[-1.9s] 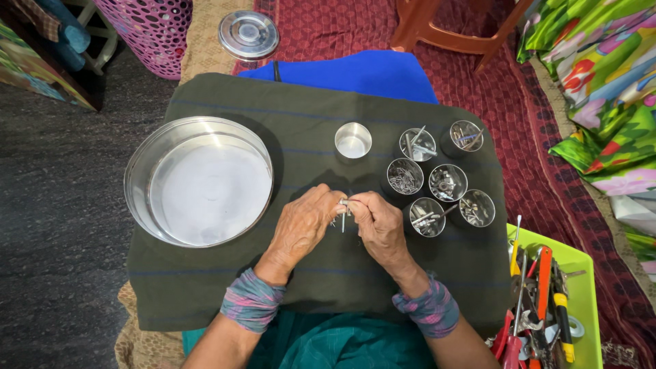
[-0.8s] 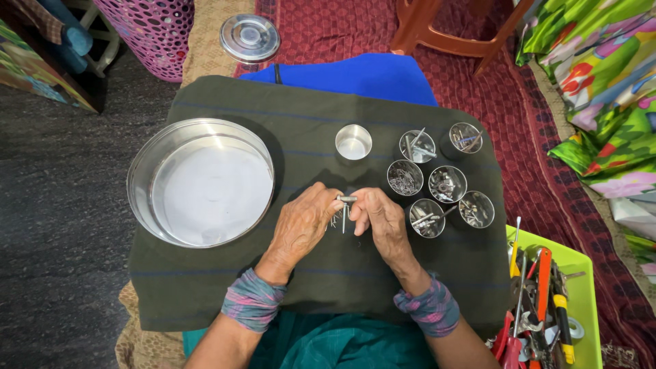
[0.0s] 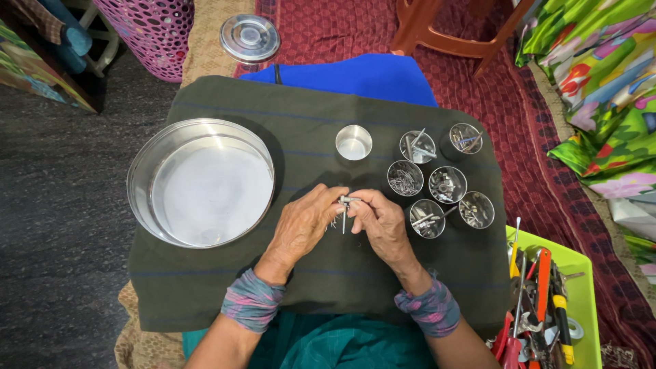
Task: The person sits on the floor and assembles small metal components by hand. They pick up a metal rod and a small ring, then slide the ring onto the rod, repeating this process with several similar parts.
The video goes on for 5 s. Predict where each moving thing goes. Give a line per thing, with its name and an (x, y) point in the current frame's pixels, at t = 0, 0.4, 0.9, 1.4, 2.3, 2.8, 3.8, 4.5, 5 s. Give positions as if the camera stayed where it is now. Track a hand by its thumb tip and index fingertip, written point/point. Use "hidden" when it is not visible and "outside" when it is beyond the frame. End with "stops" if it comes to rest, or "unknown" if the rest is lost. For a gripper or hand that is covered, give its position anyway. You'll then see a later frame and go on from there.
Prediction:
short thick grey bolt: (350, 199) (347, 202) (347, 200) (346, 202) (347, 204) (348, 204) (401, 255) (445, 197) (442, 196)
left hand: (342, 207)/(343, 187) (344, 206)/(342, 198) (340, 201)/(340, 199) (345, 210)/(341, 203) (347, 212)/(344, 201) (343, 206)/(340, 201) (326, 192)/(323, 192) stops
right hand: (355, 204)/(350, 199) (356, 203)/(352, 209) (360, 200)/(352, 203) (351, 203)/(345, 194) (356, 205)/(343, 205) (356, 206)/(349, 197) (401, 261)/(393, 246) (440, 211)/(445, 198) (446, 204)/(442, 195)

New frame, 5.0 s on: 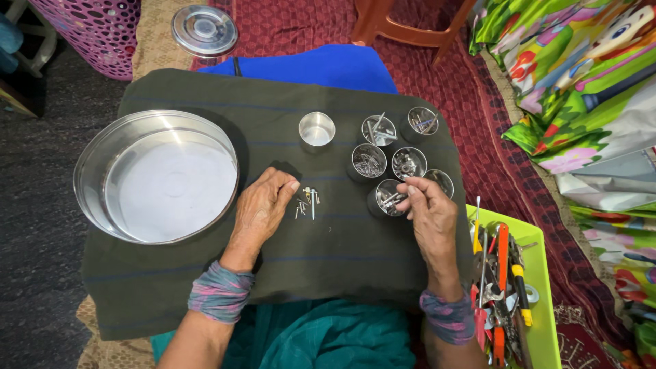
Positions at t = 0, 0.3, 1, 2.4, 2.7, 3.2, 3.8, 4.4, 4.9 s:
long thin silver bolt with nut: (313, 205) (313, 205) (313, 205) (320, 191) stops
left hand: (295, 182)/(292, 183) (292, 180)/(292, 181) (292, 181)/(292, 184) (313, 197)/(311, 191) (312, 199)/(311, 190) (313, 200)/(309, 193) stops
right hand: (411, 187)/(407, 178) (378, 206)/(375, 195) (311, 224)/(313, 182) (326, 200)/(326, 192) (326, 197)/(329, 193) (334, 187)/(331, 203) (327, 199)/(326, 193) (323, 199)/(323, 188) (324, 193)/(332, 202)

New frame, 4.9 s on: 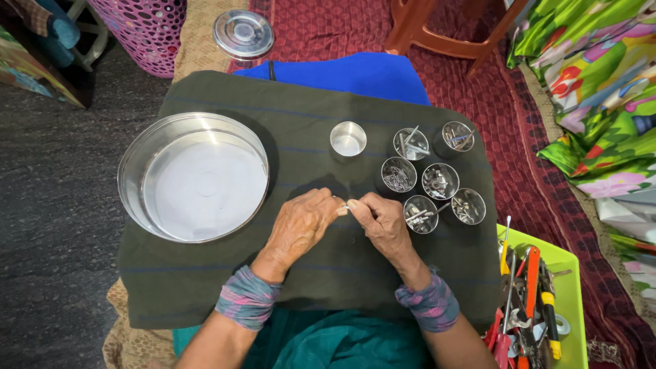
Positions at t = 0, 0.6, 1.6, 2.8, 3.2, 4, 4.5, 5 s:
right hand: (351, 204)/(357, 213) (350, 209)/(355, 210) (354, 206)/(354, 200) stops

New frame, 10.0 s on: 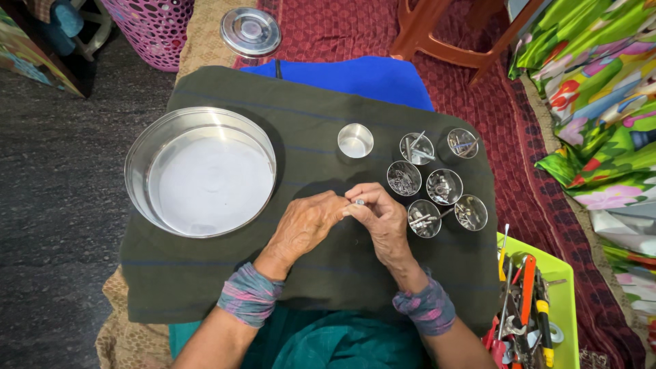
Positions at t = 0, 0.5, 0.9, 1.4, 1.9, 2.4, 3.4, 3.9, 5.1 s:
long thin silver bolt with nut: (358, 203) (351, 200) (352, 194) stops
left hand: (347, 210)/(345, 206) (339, 208)/(343, 207) (345, 200)/(341, 210) (344, 201)/(347, 208) (344, 198)/(348, 209) (342, 195)/(348, 206) (344, 198)/(348, 208) stops
right hand: (353, 208)/(354, 203) (358, 201)/(347, 191) (354, 198)/(351, 189) (357, 194)/(343, 184) (352, 195)/(348, 184) (354, 196)/(349, 187) (357, 192)/(349, 188) (354, 196)/(354, 191) (354, 198)/(351, 197)

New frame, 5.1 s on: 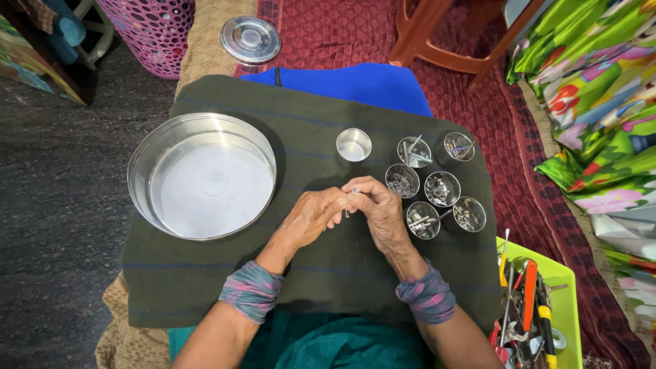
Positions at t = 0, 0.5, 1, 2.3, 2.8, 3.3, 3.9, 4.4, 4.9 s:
left hand: (347, 198)/(348, 211) (344, 196)/(346, 207) (339, 194)/(336, 199) (337, 199)/(336, 200) (336, 204)/(335, 202) (337, 203)/(338, 200) (339, 206)/(337, 205) (337, 207)/(339, 202) (346, 203)/(345, 197)
right hand: (353, 196)/(350, 196) (358, 193)/(348, 183) (360, 196)/(358, 181) (364, 198)/(356, 206) (361, 201)/(356, 202) (372, 194)/(357, 202) (362, 200)/(356, 207) (360, 205)/(354, 201) (359, 204)/(355, 188)

